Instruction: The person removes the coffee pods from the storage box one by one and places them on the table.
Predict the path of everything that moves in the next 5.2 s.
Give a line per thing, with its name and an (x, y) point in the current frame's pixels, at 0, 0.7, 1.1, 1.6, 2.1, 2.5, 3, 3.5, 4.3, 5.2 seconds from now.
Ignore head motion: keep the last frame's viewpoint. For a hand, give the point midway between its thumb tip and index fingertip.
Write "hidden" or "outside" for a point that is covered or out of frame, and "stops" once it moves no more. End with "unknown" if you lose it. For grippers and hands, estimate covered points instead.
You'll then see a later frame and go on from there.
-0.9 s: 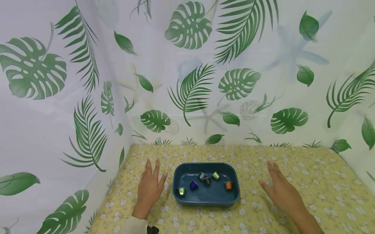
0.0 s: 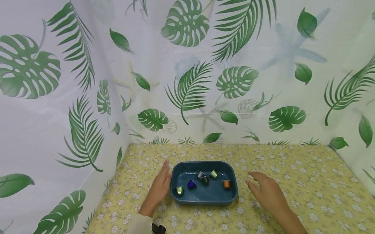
left hand: (177, 160) (183, 161) (184, 163) (184, 164) unknown
right hand: (247, 173) (239, 175) (235, 177) (230, 177) (227, 176) (223, 176) (220, 172) (218, 169) (215, 168) (213, 168)

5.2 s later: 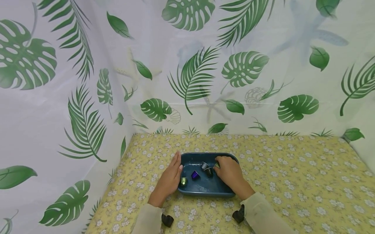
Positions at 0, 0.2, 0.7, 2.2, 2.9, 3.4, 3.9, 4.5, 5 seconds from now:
light green coffee pod: (217, 165) hidden hidden (217, 164) (217, 165) (219, 167) (225, 168) (228, 169) (237, 170)
right hand: (218, 160) (217, 160) (217, 161) (219, 159) (219, 160) (222, 163) (227, 164) (229, 164) (238, 166)

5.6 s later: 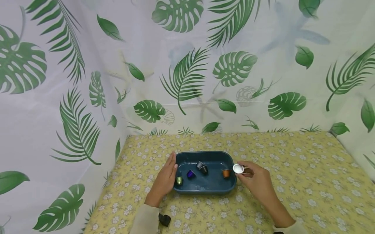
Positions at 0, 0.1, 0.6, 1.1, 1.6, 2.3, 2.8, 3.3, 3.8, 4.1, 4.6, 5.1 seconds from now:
light green coffee pod: (238, 169) (240, 169) (246, 169) stops
right hand: (239, 165) (240, 165) (245, 164) (247, 163) (248, 163) (247, 163) (246, 163) (247, 164) (248, 164) (248, 162) (241, 160) (232, 162)

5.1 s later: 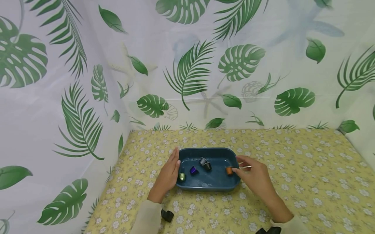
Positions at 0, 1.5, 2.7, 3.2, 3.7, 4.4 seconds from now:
right hand: (236, 160) (219, 160) (213, 160) (211, 159) stops

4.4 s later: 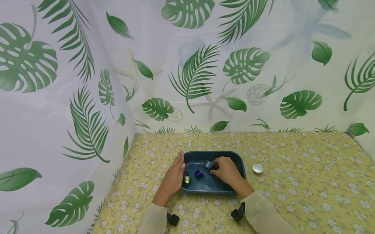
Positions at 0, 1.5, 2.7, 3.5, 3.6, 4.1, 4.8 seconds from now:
black coffee pod: (214, 168) (218, 165) (224, 166) (231, 166) (232, 166) (241, 169) (249, 171)
right hand: (215, 164) (221, 160) (227, 162) (233, 162) (234, 162) (242, 164) (249, 166)

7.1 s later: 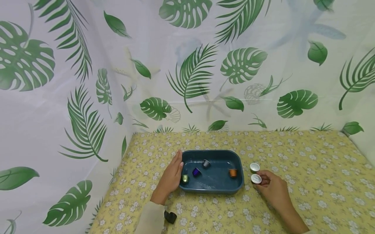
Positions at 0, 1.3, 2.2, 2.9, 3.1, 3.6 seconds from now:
right hand: (255, 174) (240, 166) (220, 163) (215, 160) (214, 159) (213, 157)

